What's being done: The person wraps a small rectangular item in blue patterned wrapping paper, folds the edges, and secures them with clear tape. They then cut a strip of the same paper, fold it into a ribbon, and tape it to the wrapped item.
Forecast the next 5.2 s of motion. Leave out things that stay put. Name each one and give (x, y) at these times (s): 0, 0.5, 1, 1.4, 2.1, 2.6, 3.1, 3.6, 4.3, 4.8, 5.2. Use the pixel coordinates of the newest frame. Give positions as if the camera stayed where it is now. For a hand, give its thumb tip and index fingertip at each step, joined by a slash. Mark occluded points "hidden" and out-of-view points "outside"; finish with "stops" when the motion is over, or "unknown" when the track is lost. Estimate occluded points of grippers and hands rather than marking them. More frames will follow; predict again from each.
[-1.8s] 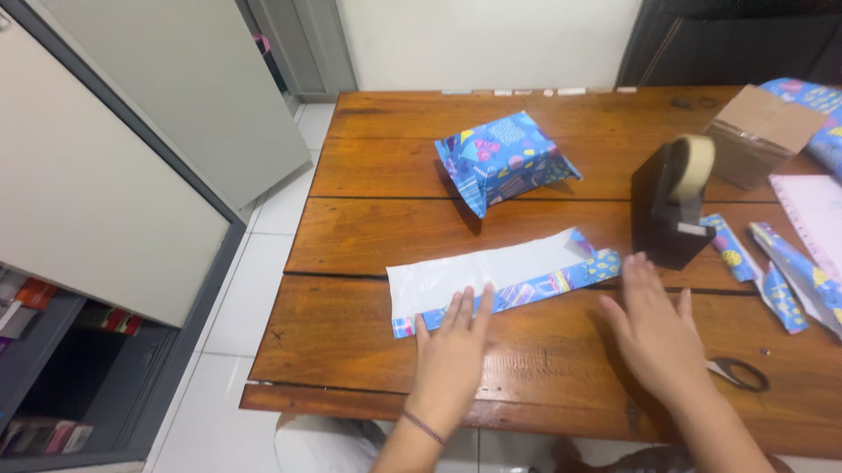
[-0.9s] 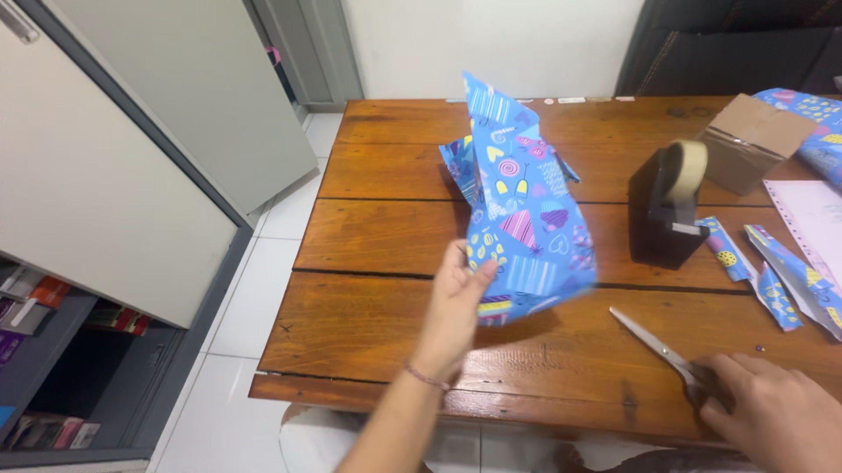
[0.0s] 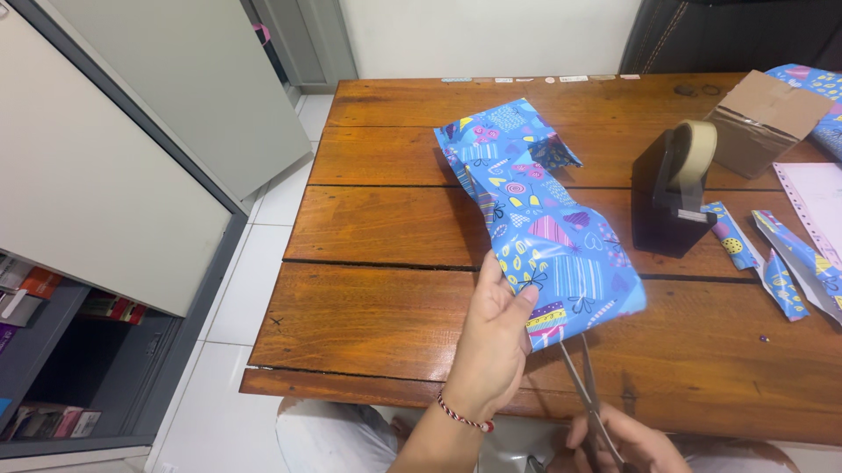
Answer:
blue patterned wrapping paper sheet: (550, 243) (556, 257) (532, 281) (516, 264) (511, 261) (514, 262) (518, 261) (521, 264) (504, 248) (500, 248) (510, 251)
black-handled scissors: (593, 411) (601, 400) (589, 401) (562, 384) (555, 377) (553, 378) (553, 373) (553, 373) (549, 386) (544, 375) (546, 369)
left hand: (539, 289)/(530, 238) (568, 320)/(532, 255) (553, 348)/(535, 296) (530, 319)/(508, 275) (525, 318)/(506, 278) (523, 320)/(506, 289) (522, 320)/(508, 286) (517, 323)/(503, 282) (489, 281)/(459, 232) (490, 281)/(457, 231) (497, 287)/(465, 232)
right hand: (615, 442)/(576, 437) (628, 444)/(586, 431) (593, 449)/(572, 424) (576, 442)/(547, 407) (575, 437)/(540, 398) (562, 434)/(549, 404) (555, 434)/(553, 406) (551, 431)/(554, 408) (544, 438)/(544, 414) (538, 424)/(541, 402) (533, 410)/(539, 393)

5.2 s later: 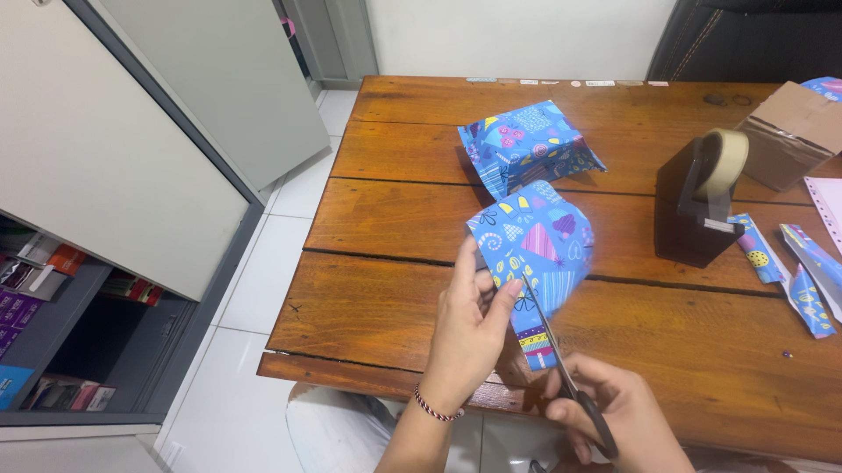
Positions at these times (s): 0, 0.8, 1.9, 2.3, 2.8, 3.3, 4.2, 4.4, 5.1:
blue patterned wrapping paper sheet: (533, 247) (556, 253) (542, 244) (552, 242) (547, 249) (545, 240) (544, 237) (545, 239) (555, 240)
black-handled scissors: (562, 368) (565, 345) (559, 353) (558, 341) (563, 342) (560, 346) (563, 336) (564, 333) (565, 350)
left hand: (519, 282)/(488, 227) (546, 313)/(516, 246) (520, 267)/(508, 229) (534, 285)/(514, 239) (540, 304)/(512, 250) (509, 247)/(517, 236) (535, 276)/(533, 250) (540, 287)/(537, 267) (504, 246)/(514, 260)
right hand: (546, 408)/(553, 392) (551, 385)/(550, 361) (541, 388)/(541, 368) (541, 378)/(542, 360) (546, 375)/(544, 358) (539, 379)/(541, 358) (546, 373)/(547, 355) (549, 368)/(547, 351) (545, 376)/(543, 354)

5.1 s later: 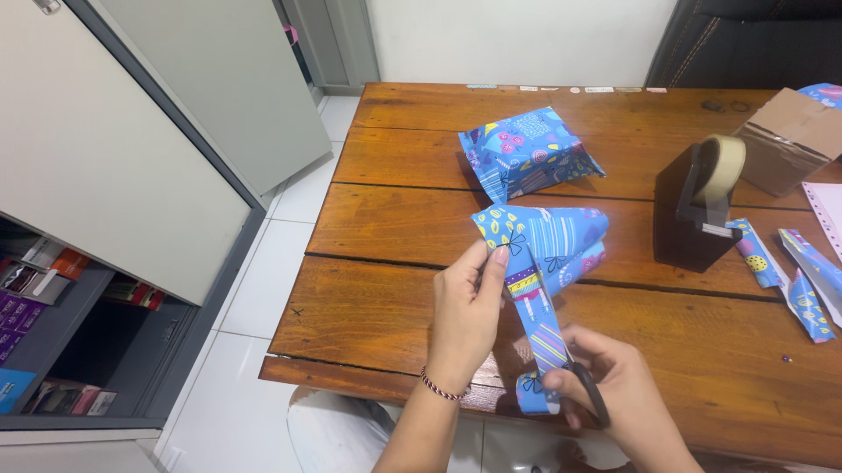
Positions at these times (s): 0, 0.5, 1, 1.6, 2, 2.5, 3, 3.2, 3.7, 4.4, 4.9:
blue patterned wrapping paper sheet: (555, 243) (562, 251) (562, 262) (558, 265) (566, 273) (553, 304) (553, 304) (553, 304) (688, 233) outside outside
black-handled scissors: (566, 352) (567, 345) (562, 341) (565, 339) (576, 333) (664, 274) (678, 293) (713, 309) stops
narrow blue wrapping paper strip: hidden hidden hidden hidden (542, 314) (533, 251) (564, 256) (554, 253) (516, 248) (575, 276) (510, 269)
left hand: (505, 248)/(514, 263) (515, 261)/(514, 282) (510, 250)/(511, 257) (521, 256)/(519, 232) (539, 266)/(529, 229) (535, 235)/(511, 192) (551, 239)/(532, 197) (531, 229)/(513, 190) (484, 218)/(474, 189) (556, 271)/(540, 216) (384, 243)/(356, 225)
right hand: (545, 378)/(543, 357) (548, 376)/(543, 355) (542, 377)/(544, 358) (542, 372)/(545, 357) (550, 363)/(548, 348) (640, 321)/(662, 282) (665, 315)/(684, 279) (585, 317)/(602, 231) (681, 281)/(699, 235) (596, 309)/(580, 272) (617, 296)/(607, 304)

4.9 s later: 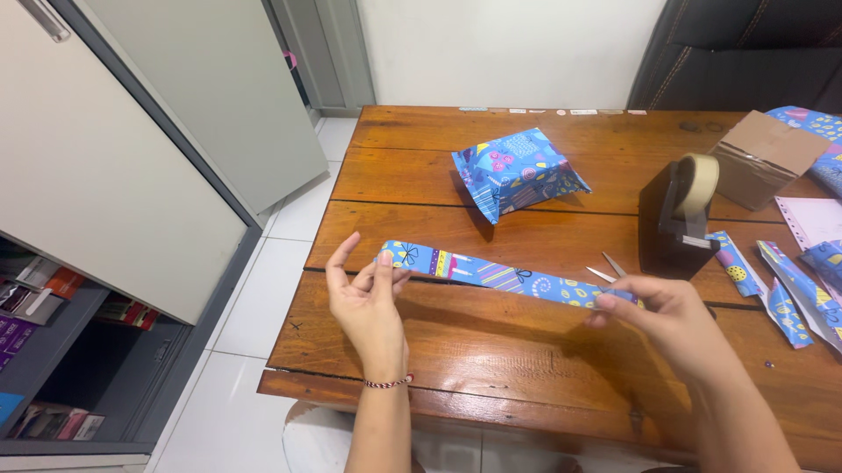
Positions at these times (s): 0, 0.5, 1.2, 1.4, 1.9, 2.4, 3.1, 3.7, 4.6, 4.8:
narrow blue wrapping paper strip: (503, 277) (533, 281) (550, 299) (547, 300) (546, 313) (549, 318) (557, 320) (555, 315) (548, 307) (545, 310)
left hand: (383, 254)/(356, 236) (414, 270)/(408, 265) (545, 307)/(561, 298) (540, 306)/(562, 301) (528, 306)/(554, 312) (543, 316)/(541, 316) (517, 305)/(531, 306) (513, 301)/(522, 296) (508, 298)/(506, 290) (513, 301)/(510, 293)
right hand: (604, 302)/(595, 309) (636, 280)/(636, 269) (557, 310)/(561, 303) (550, 310)/(563, 304) (564, 317)/(575, 278) (561, 317)/(568, 323) (568, 323)/(572, 324) (560, 325)/(564, 318) (556, 336)/(554, 289) (548, 333)/(550, 307)

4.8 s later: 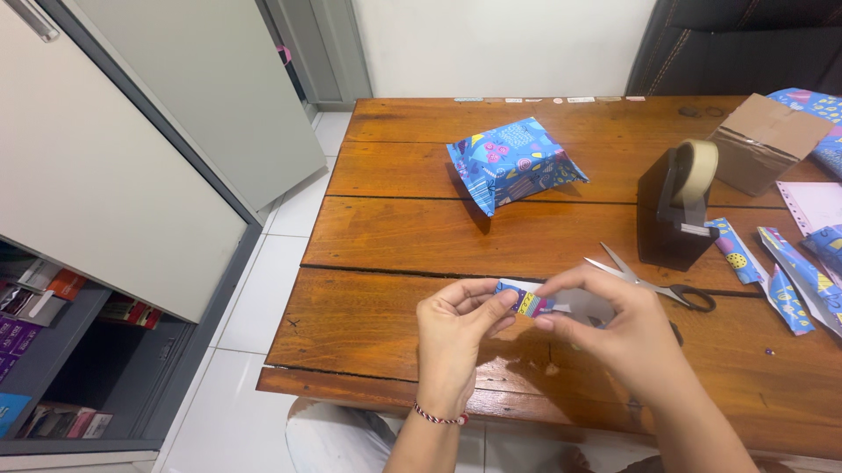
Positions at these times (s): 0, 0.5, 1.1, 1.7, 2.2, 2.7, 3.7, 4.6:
narrow blue wrapping paper strip: (539, 302) (549, 305) (556, 320) (534, 313) (548, 308) (551, 302) (523, 316) (530, 317)
left hand: (507, 293)/(504, 286) (499, 288)/(516, 279) (540, 349)/(527, 309) (441, 275)/(445, 293) (432, 305)/(427, 313) (425, 313)/(426, 328) (504, 303)/(498, 298) (529, 306)/(521, 302)
right hand: (543, 325)/(544, 299) (556, 313)/(569, 320) (566, 326)/(580, 324) (613, 337)/(620, 334) (662, 313)/(663, 299) (677, 289)/(676, 266) (613, 293)/(620, 263) (541, 299)/(531, 308)

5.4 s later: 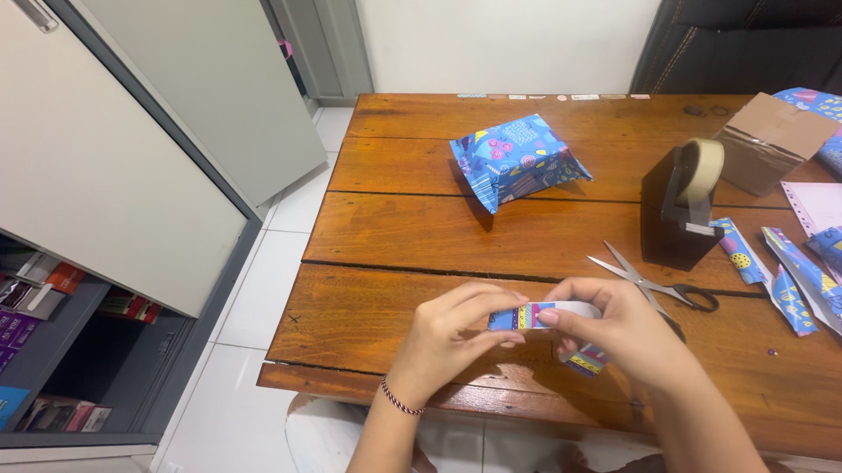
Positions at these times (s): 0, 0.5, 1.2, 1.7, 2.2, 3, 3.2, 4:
left hand: (519, 339)/(518, 298) (496, 303)/(515, 296) (495, 299)/(504, 298) (495, 304)/(507, 302) (493, 306)/(506, 306) (519, 309)/(512, 294) stops
right hand: (545, 317)/(544, 320) (546, 315)/(546, 317) (546, 311)/(543, 314) (548, 312)/(545, 314) (545, 316)/(545, 314) (573, 295)/(556, 304) (572, 297)/(558, 304) (563, 306)/(558, 306)

